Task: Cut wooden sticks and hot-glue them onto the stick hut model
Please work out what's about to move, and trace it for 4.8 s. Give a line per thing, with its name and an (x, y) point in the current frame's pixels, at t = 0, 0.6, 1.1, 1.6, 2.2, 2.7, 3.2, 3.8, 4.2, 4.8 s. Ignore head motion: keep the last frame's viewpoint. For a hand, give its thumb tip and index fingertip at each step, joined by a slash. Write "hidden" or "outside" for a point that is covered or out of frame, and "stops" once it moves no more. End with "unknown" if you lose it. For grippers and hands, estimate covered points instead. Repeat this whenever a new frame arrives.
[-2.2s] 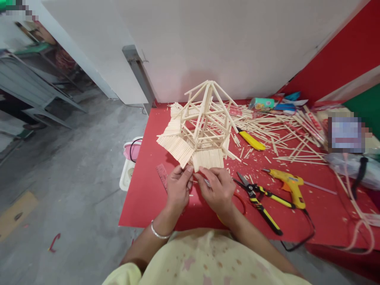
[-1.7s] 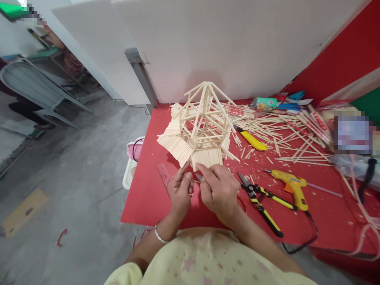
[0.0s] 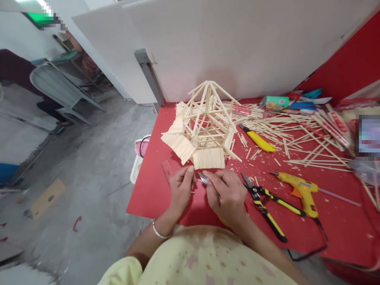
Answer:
right hand: (211, 182)/(204, 172) (218, 185)/(211, 175) (225, 184)/(218, 175) (226, 184)/(218, 176) (227, 185)/(219, 177) (228, 185)/(220, 177) stops

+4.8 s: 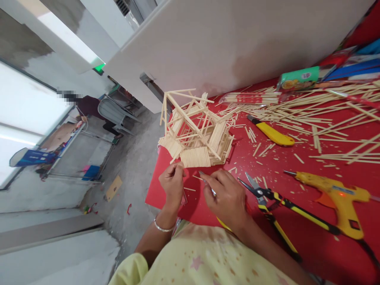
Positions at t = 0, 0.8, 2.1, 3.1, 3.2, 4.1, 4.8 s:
short wooden stick: (189, 189) (189, 189) (194, 193) (178, 177) (178, 176) (184, 177) (195, 189)
left hand: (180, 166)/(184, 175) (175, 172)/(180, 172) (189, 192)/(194, 197) (175, 170)/(177, 174) (175, 167)/(177, 173) (178, 163)/(179, 170) (194, 189)/(194, 189)
right hand: (209, 183)/(201, 176) (221, 182)/(215, 173) (196, 199)/(195, 190) (182, 179)/(175, 172) (183, 180)/(175, 174) (189, 184)/(183, 178) (212, 201)/(206, 194)

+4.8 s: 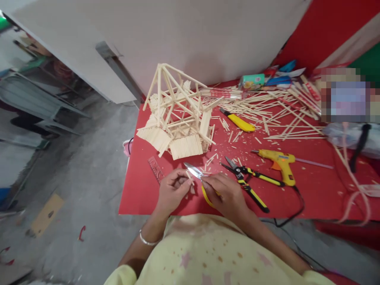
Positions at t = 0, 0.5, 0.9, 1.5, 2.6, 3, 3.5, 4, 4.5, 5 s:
black and yellow snips: (243, 177) (243, 177) (244, 176) (245, 185) (234, 183) (244, 180) (249, 184) stops
short wooden stick: (191, 178) (197, 174) (205, 169) (210, 167) (220, 167) (219, 167) (210, 159) (201, 145) stops
left hand: (191, 178)/(190, 179) (201, 175)/(198, 175) (205, 171)/(202, 169) (212, 168)/(209, 170) (227, 171)/(226, 178) (222, 162)/(218, 167) (213, 160)/(210, 160) (203, 151)/(207, 150) (199, 146)/(203, 146) (202, 146)/(203, 146)
right hand: (208, 186)/(201, 181) (249, 190)/(251, 170) (250, 193)/(258, 171) (245, 210)/(232, 189) (240, 205)/(234, 176) (248, 196)/(252, 171) (218, 171)/(214, 170) (206, 157)/(203, 158) (204, 153)/(201, 153) (206, 154)/(199, 152)

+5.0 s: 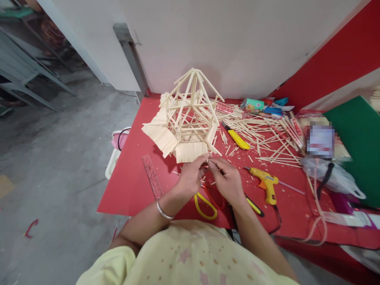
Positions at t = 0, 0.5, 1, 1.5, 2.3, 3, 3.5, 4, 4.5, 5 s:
yellow hot glue gun: (267, 180) (267, 180) (267, 180) (267, 180) (255, 165) (238, 146) (237, 146) (238, 148) (239, 152) (236, 159)
left hand: (208, 155)/(208, 155) (209, 155)/(208, 155) (210, 155)/(207, 156) (212, 157)/(209, 158) (214, 165)/(212, 169) (208, 168)/(207, 167) (209, 165)/(207, 168) (209, 163)/(208, 168) (210, 162)/(208, 168) (211, 163)/(209, 165)
right hand: (210, 164)/(204, 161) (210, 164)/(203, 160) (232, 180)/(227, 173) (235, 204)/(246, 188) unknown

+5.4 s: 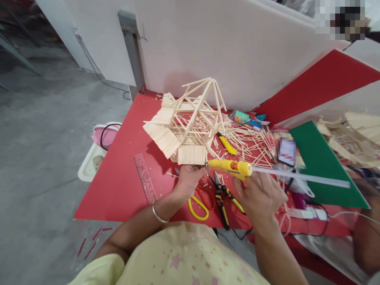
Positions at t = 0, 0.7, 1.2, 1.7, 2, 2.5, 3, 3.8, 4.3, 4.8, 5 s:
yellow hot glue gun: (234, 168) (236, 157) (237, 156) (238, 157) (237, 159) (236, 164) (237, 154) (240, 158) (245, 161) (261, 187) (265, 194)
right hand: (241, 175)/(244, 179) (238, 167)/(241, 164) (237, 164)/(243, 166) (236, 165)/(243, 168) (235, 168)/(242, 170) (235, 172)/(243, 175) (236, 163)/(242, 161) (237, 168)/(244, 169) (239, 169)/(248, 173) unknown

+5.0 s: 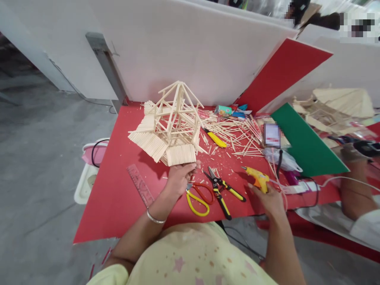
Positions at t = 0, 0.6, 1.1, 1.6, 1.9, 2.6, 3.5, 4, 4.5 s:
short wooden stick pieces: hidden hidden hidden hidden hidden (217, 151) (198, 154) (197, 154) (210, 155)
right hand: (251, 184)/(257, 188) (253, 183)/(255, 177) (219, 166)/(217, 160) (215, 160)/(214, 159) (212, 153)/(213, 151) (216, 159)/(214, 159) (201, 162)/(204, 172) (200, 163)/(201, 171) (212, 165)/(210, 170)

